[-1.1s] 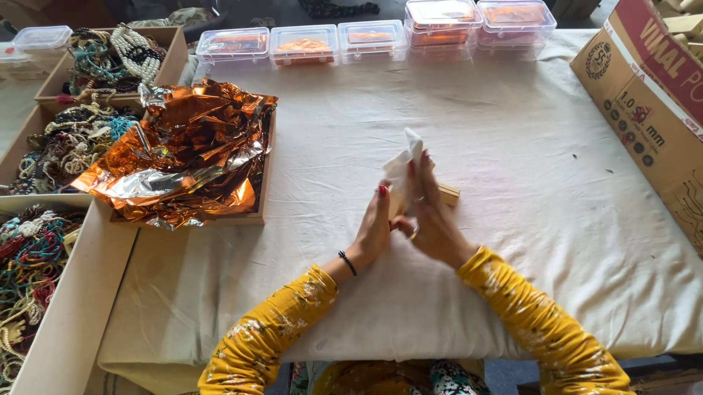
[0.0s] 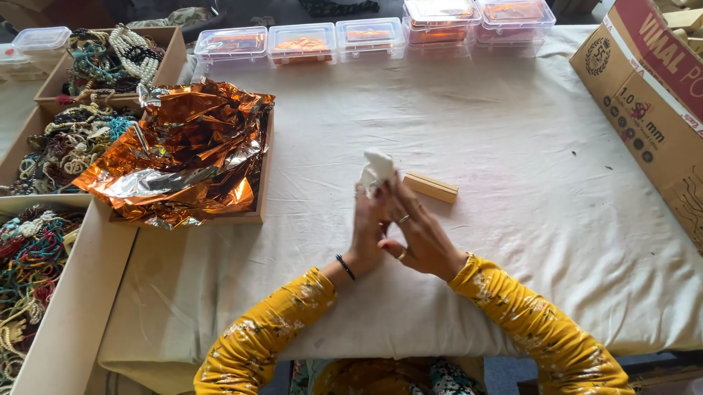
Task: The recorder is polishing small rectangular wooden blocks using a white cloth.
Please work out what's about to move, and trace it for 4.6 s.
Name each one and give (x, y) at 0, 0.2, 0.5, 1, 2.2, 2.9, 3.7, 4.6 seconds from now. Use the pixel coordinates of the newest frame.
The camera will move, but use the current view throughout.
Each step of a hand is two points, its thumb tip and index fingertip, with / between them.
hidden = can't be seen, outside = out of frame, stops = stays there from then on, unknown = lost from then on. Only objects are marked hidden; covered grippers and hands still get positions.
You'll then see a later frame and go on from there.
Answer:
white cloth: (377, 173) (387, 177) (370, 186) (365, 194) (397, 165) (364, 202) (395, 181) (397, 177)
small rectangular wooden block: hidden hidden (373, 177) (378, 180) (400, 199) (377, 183) hidden (388, 202)
left hand: (383, 193)/(376, 176) (380, 196)/(385, 186) (367, 188)/(370, 171) (368, 190)/(381, 180) (385, 192)/(402, 188) (382, 204)/(392, 192) (380, 192)/(392, 192) (377, 206)/(388, 208)
right hand: (386, 241)/(392, 183) (384, 232)/(396, 178) (381, 241)/(388, 189) (373, 247)/(384, 188) (385, 224)/(410, 166) (369, 252)/(379, 193) (388, 214)/(411, 166) (384, 225)/(404, 167)

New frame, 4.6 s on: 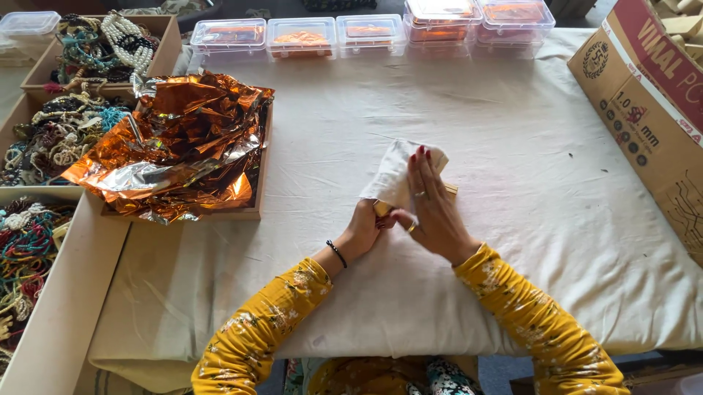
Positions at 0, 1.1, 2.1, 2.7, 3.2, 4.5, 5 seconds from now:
white cloth: (400, 172) (373, 178) (372, 193) (404, 170) (435, 172) (411, 182) (408, 178)
small rectangular wooden block: (388, 197) (381, 168) hidden (400, 206) (392, 184) (408, 218) (415, 213)
left hand: (377, 201)/(388, 203) (375, 190)/(388, 185) (374, 176)/(399, 173) (397, 191)/(407, 198) (400, 190)/(403, 186) (400, 203)/(415, 199) (420, 210)/(416, 205)
right hand: (386, 220)/(408, 162) (366, 248)/(378, 189) (368, 250)/(376, 192) (410, 192)/(412, 169) (454, 165)/(448, 170) (409, 198)/(426, 154) (430, 180)/(425, 159)

